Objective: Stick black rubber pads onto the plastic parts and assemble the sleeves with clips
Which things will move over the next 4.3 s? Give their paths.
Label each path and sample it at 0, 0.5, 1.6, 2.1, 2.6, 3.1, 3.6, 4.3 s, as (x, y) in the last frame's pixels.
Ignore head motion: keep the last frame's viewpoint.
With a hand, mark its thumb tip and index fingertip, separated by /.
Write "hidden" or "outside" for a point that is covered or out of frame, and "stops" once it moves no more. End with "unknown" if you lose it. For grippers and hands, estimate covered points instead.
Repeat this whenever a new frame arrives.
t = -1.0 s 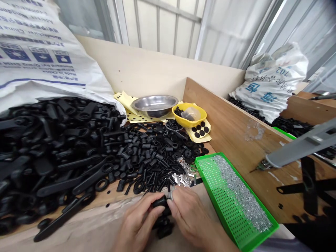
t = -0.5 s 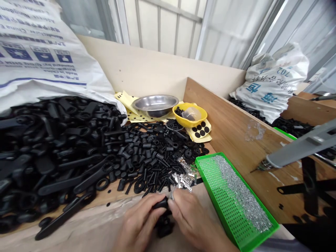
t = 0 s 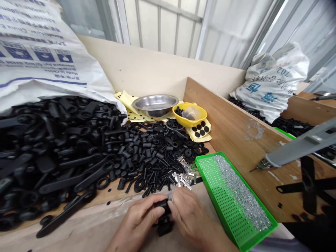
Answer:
black plastic sleeve with pin: (162, 204) (163, 207) (155, 199) (152, 204) (154, 206) (155, 208) (155, 208) hidden
small black pin: hidden hidden hidden hidden (165, 184) (172, 177) (171, 176) hidden
left hand: (163, 206)/(169, 203) (160, 213)/(167, 202) (157, 203)/(161, 199) (155, 205)/(159, 203) (158, 183)/(165, 185) (162, 157)/(164, 161) unknown
right hand: (172, 202)/(171, 212) (174, 200)/(171, 212) (178, 185)/(176, 192) (180, 182)/(177, 184) (171, 184)/(168, 188) (181, 182)/(176, 175) (187, 180)/(177, 182) (177, 192)/(173, 203)

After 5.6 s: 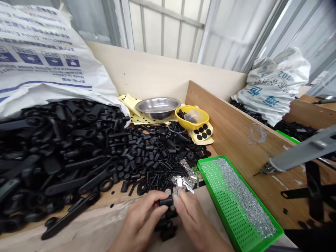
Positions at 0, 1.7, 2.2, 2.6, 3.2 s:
left hand: (163, 206)/(169, 202) (164, 206)/(169, 204) (165, 204)/(168, 201) (163, 198)/(163, 196) (164, 203)/(166, 199)
right hand: (179, 198)/(171, 208) (177, 199)/(171, 209) (175, 198)/(170, 200) (175, 201)/(173, 210) (178, 202)/(176, 211)

